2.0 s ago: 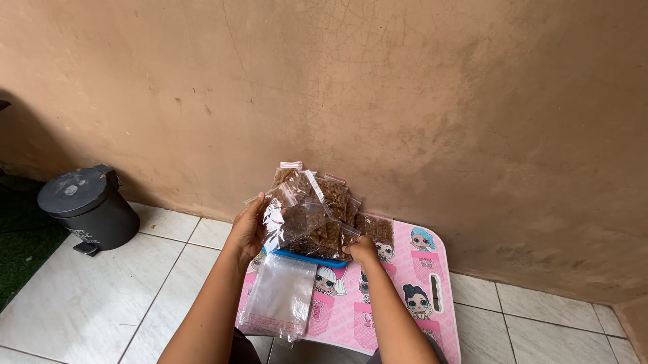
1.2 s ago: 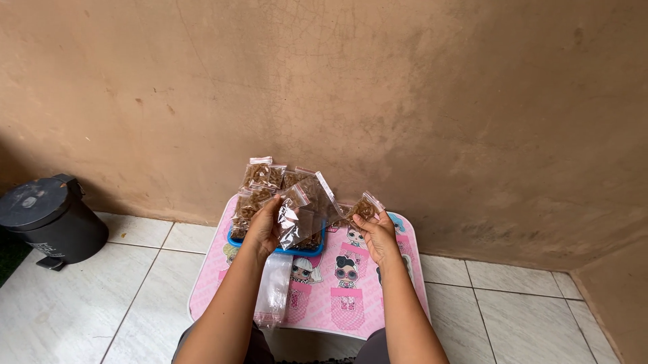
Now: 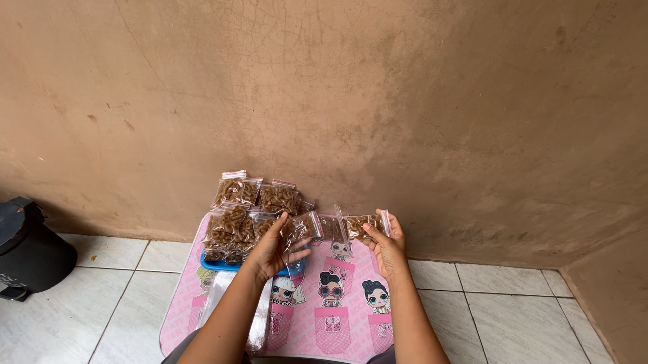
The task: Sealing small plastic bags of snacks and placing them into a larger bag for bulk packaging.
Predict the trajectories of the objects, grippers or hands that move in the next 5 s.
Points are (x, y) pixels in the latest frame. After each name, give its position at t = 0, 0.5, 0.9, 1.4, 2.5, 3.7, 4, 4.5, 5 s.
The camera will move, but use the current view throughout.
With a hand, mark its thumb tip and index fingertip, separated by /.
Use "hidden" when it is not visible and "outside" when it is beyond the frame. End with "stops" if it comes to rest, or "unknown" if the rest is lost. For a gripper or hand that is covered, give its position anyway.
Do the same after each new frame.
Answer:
larger clear plastic bag: (305, 239) (308, 243) (317, 248) (319, 251) (325, 251) stops
small zip bag of brown snacks: (366, 225) (350, 237) (335, 251) (327, 251) (325, 251) (323, 248) stops
left hand: (287, 208)/(300, 223) (294, 211)/(309, 225) (304, 221)/(313, 233) (305, 219)/(319, 236) (312, 227)/(324, 238) (331, 255)/(324, 242) (331, 256)/(326, 236) (328, 257)/(325, 234) (324, 244)/(322, 236)
right hand: (365, 224)/(377, 212) (361, 227)/(355, 222) (347, 240)/(338, 234) (343, 239)/(334, 232) (335, 253)/(335, 240) (338, 252)/(340, 241) (342, 250)/(345, 241) stops

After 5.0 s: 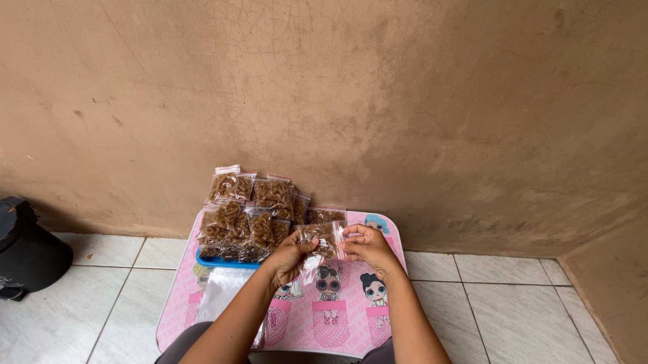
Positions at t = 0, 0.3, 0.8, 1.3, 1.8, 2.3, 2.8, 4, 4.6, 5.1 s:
larger clear plastic bag: (321, 245) (320, 244) (318, 244) (321, 245) (321, 243) (307, 229) (252, 202) (282, 214) (303, 226) (307, 229)
small zip bag of brown snacks: (317, 241) (316, 240) (314, 240) (316, 240) (316, 238) (300, 226) (245, 198) (275, 211) (297, 224) (301, 228)
small zip bag of brown snacks: hidden hidden hidden hidden hidden hidden hidden (345, 222) (362, 219) (344, 227)
left hand: (319, 238)/(318, 231) (317, 237)/(316, 231) (322, 238)/(316, 235) (329, 244)/(321, 233) (326, 243)/(318, 226) (302, 221)/(299, 216) (219, 190)/(230, 194) (259, 196)/(268, 198) (281, 206)/(291, 210) (287, 207)/(301, 213)
right hand: (340, 245)/(342, 233) (338, 244)/(341, 232) (335, 247)/(337, 235) (333, 244)/(336, 237) (334, 242)/(337, 236) (349, 223)/(348, 221) (307, 235)/(306, 231) (335, 230)/(341, 220) (360, 212)/(364, 207) (351, 220)/(360, 203)

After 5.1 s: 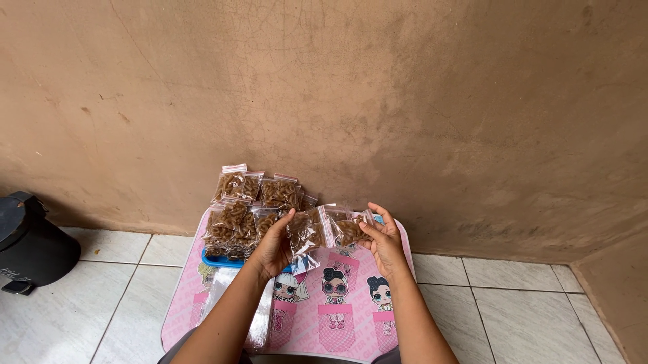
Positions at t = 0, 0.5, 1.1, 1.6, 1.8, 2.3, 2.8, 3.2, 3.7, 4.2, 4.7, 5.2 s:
larger clear plastic bag: (314, 232) (316, 232) (320, 234) (322, 233) (322, 235) (324, 234) (327, 235) (327, 237) stops
small zip bag of brown snacks: (308, 230) (307, 230) (311, 227) (312, 226) (312, 227) (312, 225) (315, 225) (316, 226) (317, 226) (319, 230) stops
small zip bag of brown snacks: (352, 230) (347, 235) (338, 242) (338, 243) (338, 243) (337, 241) (336, 243) (332, 244) (330, 245) (327, 250) (329, 254) (329, 255)
left hand: (294, 209)/(308, 214) (294, 207)/(308, 213) (298, 208)/(313, 214) (300, 207)/(316, 214) (300, 208)/(316, 214) (313, 235)/(311, 229) (312, 236)/(317, 224) (316, 233)/(323, 225) (315, 224)/(325, 226) (314, 224)/(328, 227) (326, 253)/(323, 225) (333, 251)/(325, 222)
right hand: (360, 223)/(369, 205) (360, 228)/(364, 212) (343, 231)/(346, 213) (347, 237)/(350, 220) (347, 237)/(350, 221) (352, 231)/(356, 217) (349, 241)/(355, 220) (350, 238)/(353, 223) (345, 244)/(346, 224) (337, 253)/(338, 227) (337, 250)/(342, 221) (337, 248)/(339, 220)

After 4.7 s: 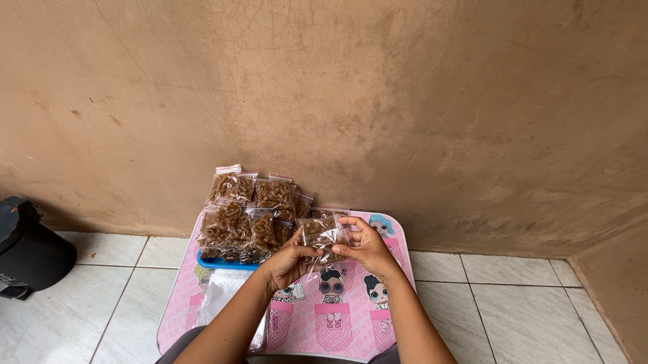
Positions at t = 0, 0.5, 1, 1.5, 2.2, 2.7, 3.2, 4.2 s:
larger clear plastic bag: (324, 242) (324, 242) (322, 243) (324, 237) (323, 236) (321, 233) (320, 232) (315, 211)
small zip bag of brown snacks: (317, 232) (317, 232) (316, 233) (315, 227) (313, 225) (311, 222) (310, 221) (299, 206)
small zip bag of brown snacks: (325, 254) (325, 255) (323, 257) (324, 252) (323, 252) (322, 248) (322, 246) (325, 225)
left hand: (322, 253)/(319, 225) (328, 251)/(321, 222) (325, 255)/(320, 226) (330, 247)/(321, 219) (328, 242)/(318, 221) (324, 250)/(312, 216) (317, 239)/(309, 215) (310, 225)/(302, 213)
right hand: (332, 250)/(338, 220) (333, 248)/(334, 220) (329, 250)/(326, 220) (334, 248)/(335, 221) (337, 248)/(341, 219) (341, 242)/(344, 216) (345, 237)/(347, 212) (308, 238)/(314, 238)

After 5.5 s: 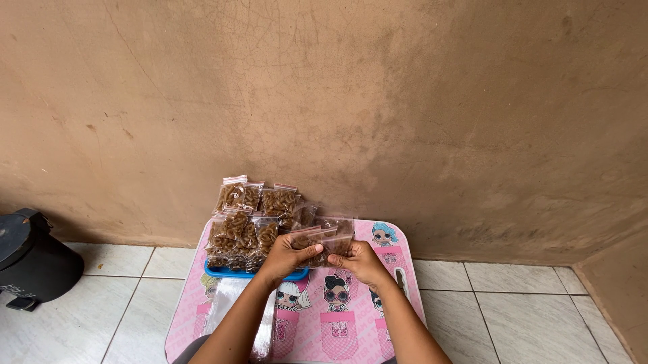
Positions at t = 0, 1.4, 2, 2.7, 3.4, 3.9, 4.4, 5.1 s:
left hand: (327, 247)/(327, 234) (316, 229)/(324, 239) (325, 249)/(320, 232) (326, 252)/(321, 241) (324, 241)/(322, 236) (324, 244)/(323, 236) (324, 242)/(324, 236) (308, 241)/(314, 243)
right hand: (327, 255)/(325, 249) (333, 244)/(330, 243) (325, 259)/(327, 255) (328, 255)/(329, 245) (330, 249)/(331, 241) (331, 248)/(331, 239) (335, 242)/(333, 234) (347, 240)/(342, 234)

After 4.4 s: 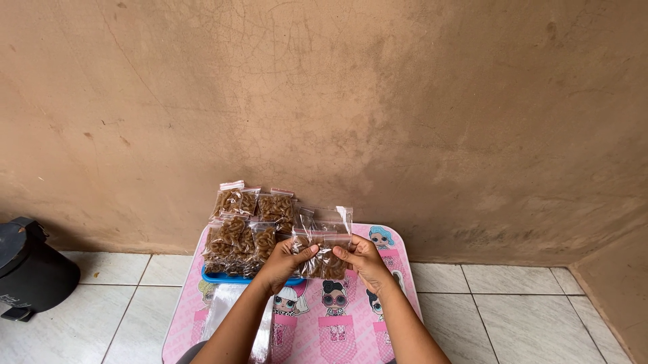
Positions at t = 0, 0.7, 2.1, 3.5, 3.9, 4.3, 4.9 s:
larger clear plastic bag: (322, 246) (322, 254) (323, 262) (327, 236) (319, 238) (310, 232) (313, 238)
small zip bag of brown snacks: (308, 255) (307, 261) (308, 264) (316, 231) (311, 233) (306, 236) (298, 240)
small zip bag of brown snacks: (336, 257) (337, 262) (338, 264) (337, 240) (335, 239) (332, 238) (329, 236)
left hand: (321, 246)/(321, 240) (306, 245)/(312, 247) (310, 252)/(308, 245) (333, 254)/(317, 230) (328, 254)/(312, 239) (317, 240)/(312, 221) (307, 240)/(311, 233)
right hand: (332, 246)/(330, 237) (344, 244)/(339, 238) (359, 242)/(352, 244) (330, 246)/(329, 240) (323, 253)/(320, 252) (325, 267)/(326, 229) (345, 236)/(349, 220)

